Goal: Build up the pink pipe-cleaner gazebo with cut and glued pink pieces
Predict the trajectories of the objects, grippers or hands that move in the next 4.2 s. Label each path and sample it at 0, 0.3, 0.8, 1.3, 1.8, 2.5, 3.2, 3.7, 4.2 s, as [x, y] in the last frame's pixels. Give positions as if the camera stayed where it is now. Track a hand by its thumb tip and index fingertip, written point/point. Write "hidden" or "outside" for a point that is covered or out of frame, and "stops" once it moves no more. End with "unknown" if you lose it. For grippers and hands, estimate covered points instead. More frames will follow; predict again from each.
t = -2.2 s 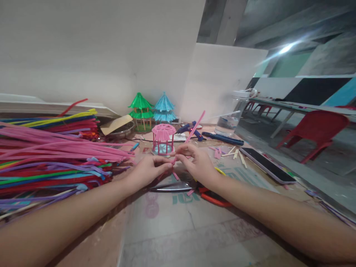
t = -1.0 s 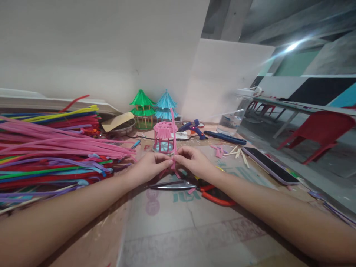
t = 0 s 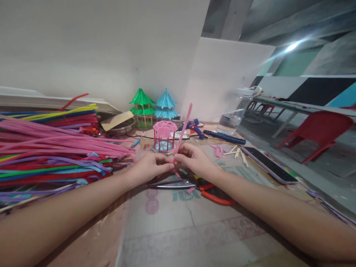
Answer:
long pink pipe cleaner: [184, 130] [189, 134] [189, 134] [189, 138] [188, 136] [187, 133] [178, 133] [175, 130] [175, 131]
red and yellow handled scissors: [197, 185] [197, 185] [197, 185] [197, 185] [197, 185] [197, 185] [196, 183] [201, 181] [214, 153]
right hand: [172, 157]/[174, 155] [172, 157]/[177, 156] [174, 156]/[177, 156] [176, 157]/[176, 158] [176, 156]/[175, 158] [175, 156]/[176, 156] [210, 187]/[189, 175] [206, 184]/[196, 182] [217, 165]/[209, 156]

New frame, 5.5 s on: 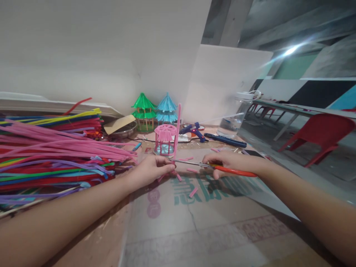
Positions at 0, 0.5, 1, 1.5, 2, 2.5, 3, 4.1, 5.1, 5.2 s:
long pink pipe cleaner: [177, 133] [175, 138] [181, 152] [181, 152] [181, 152] [181, 144] [181, 136] [181, 141] [181, 140] [178, 139]
red and yellow handled scissors: [207, 166] [208, 167] [205, 179] [206, 179] [203, 185] stops
short pink pipe cleaner piece: [174, 162] [173, 162] [170, 160] [169, 160] [170, 156] [172, 155] [172, 155] [173, 161] hidden hidden
left hand: [176, 166]/[173, 174] [175, 166]/[173, 173] [169, 161]/[170, 166] [168, 160]/[169, 163] [172, 157]/[168, 162] [171, 158]/[169, 166] [172, 160]/[171, 162] [173, 165]/[175, 168] [172, 167]/[175, 171] [172, 167]/[174, 171]
right hand: [209, 178]/[206, 171] [209, 179]/[208, 174] [211, 192]/[206, 184] [218, 180]/[206, 182] [206, 181]/[197, 180] [179, 159]/[178, 161] [178, 154]/[177, 154] [171, 163]/[172, 161] stops

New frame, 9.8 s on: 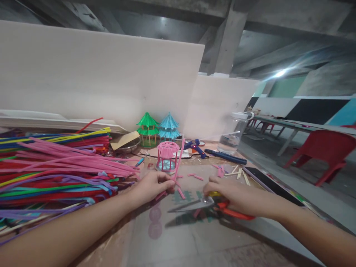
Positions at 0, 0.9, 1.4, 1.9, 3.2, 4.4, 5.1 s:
red and yellow handled scissors: [210, 202] [210, 186] [209, 187] [210, 189] [202, 205] stops
right hand: [221, 206]/[204, 199] [212, 199]/[212, 196] [212, 201]/[213, 199] [216, 200]/[212, 200] [199, 180]/[199, 184] [175, 174]/[175, 175] [173, 178]/[176, 179]

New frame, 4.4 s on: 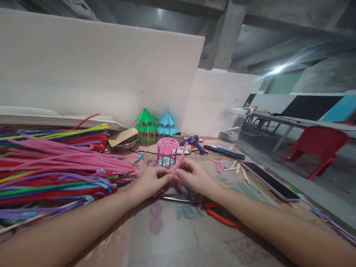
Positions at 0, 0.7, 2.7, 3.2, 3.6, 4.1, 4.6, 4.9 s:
long pink pipe cleaner: [181, 158] [180, 159] [176, 164] [176, 164] [177, 162] [175, 163] stops
red and yellow handled scissors: [201, 200] [201, 200] [201, 200] [201, 200] [201, 200] [201, 198] [202, 194] [205, 176]
right hand: [175, 170]/[175, 171] [173, 174]/[175, 175] [220, 203]/[198, 194] unknown

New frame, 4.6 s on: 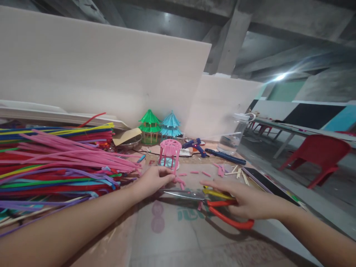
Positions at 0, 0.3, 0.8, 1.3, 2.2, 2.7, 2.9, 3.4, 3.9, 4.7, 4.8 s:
red and yellow handled scissors: [204, 197] [207, 178] [211, 173] [207, 176] [206, 179] stops
right hand: [233, 207]/[200, 187] [214, 188]/[198, 168] [218, 189]/[207, 175] [211, 187]/[204, 178] [208, 190]/[202, 181] [208, 190]/[203, 181] [208, 191]/[202, 181] [207, 192]/[204, 186] [210, 190]/[205, 186] [207, 192]/[207, 190] [207, 192]/[207, 190]

